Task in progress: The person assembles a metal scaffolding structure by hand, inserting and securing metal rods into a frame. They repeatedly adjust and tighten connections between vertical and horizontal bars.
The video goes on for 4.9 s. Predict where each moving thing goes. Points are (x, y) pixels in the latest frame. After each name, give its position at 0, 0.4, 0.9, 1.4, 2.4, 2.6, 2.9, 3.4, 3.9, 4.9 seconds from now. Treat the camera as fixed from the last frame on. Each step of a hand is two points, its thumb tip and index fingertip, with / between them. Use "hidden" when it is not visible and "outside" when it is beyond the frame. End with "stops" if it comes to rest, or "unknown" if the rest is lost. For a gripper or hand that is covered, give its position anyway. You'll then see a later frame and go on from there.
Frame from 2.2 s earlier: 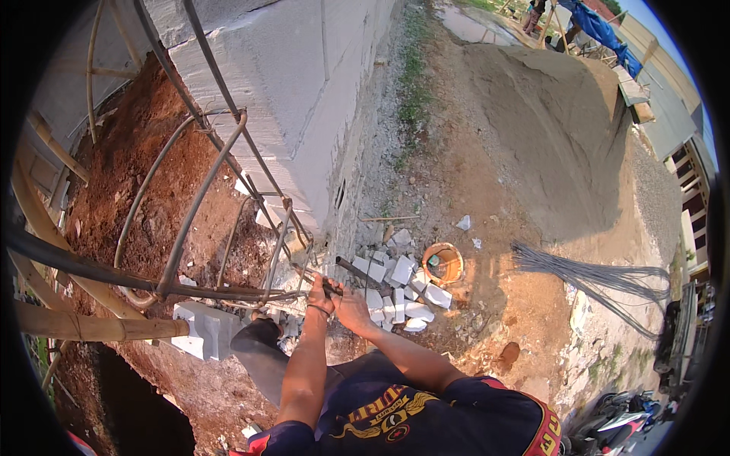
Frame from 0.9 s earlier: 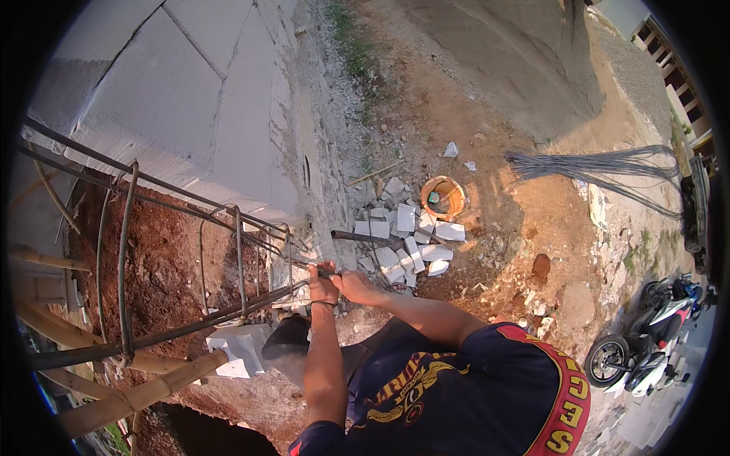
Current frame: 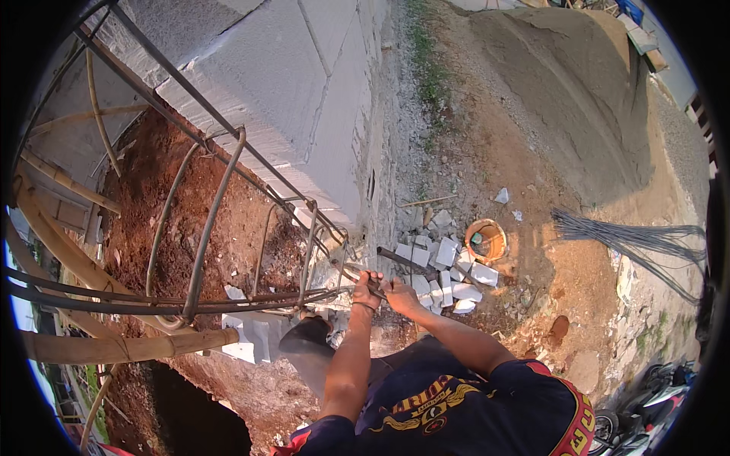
dark metal pliers: (376, 287) (379, 287) (374, 280) (381, 285) (379, 285) (379, 272) (380, 272) (380, 275) (378, 280) (410, 323)
left hand: (363, 269)/(368, 274) (359, 268)/(371, 270) (362, 263)/(369, 268) (369, 265)/(373, 269) (361, 263)/(371, 266) (366, 260)/(373, 263) (362, 260)/(373, 264) (365, 262)/(372, 265) (366, 264)/(372, 267) (386, 321)/(390, 326)
right hand: (382, 283)/(389, 289) (388, 277)/(387, 287) (375, 292)/(384, 278) (385, 281)/(392, 285) (389, 276)/(391, 292) (382, 284)/(392, 275) (381, 277)/(392, 277) (381, 285)/(393, 276) (386, 281)/(392, 288) (421, 345)/(419, 346)

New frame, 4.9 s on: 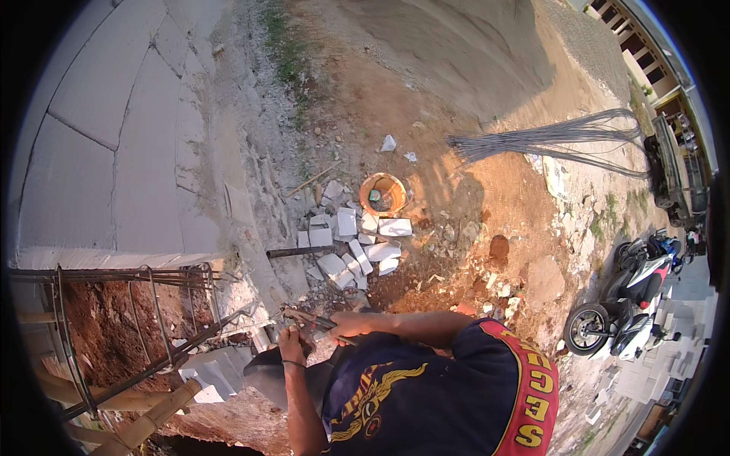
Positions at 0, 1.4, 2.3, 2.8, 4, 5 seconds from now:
orange plastic bucket: (382, 195) (382, 195) (382, 195) (382, 195) (349, 233) (340, 246)
dark metal pliers: (313, 319) (398, 228) (423, 209) (395, 203) (356, 249) hidden
wooden-handled hatchet: hidden hidden (381, 249) (381, 249) (341, 258) (343, 267)
left hand: (292, 325)/(297, 328) (351, 291)/(351, 292) (388, 239)/(385, 243) (390, 213)/(390, 216) (360, 267)/(351, 269) (348, 232)/(333, 228)
right hand: (332, 337)/(332, 337) (413, 244)/(415, 244) (431, 218)/(431, 216) (401, 211)/(401, 206) (371, 245)/(371, 243) (445, 217)/(446, 216)

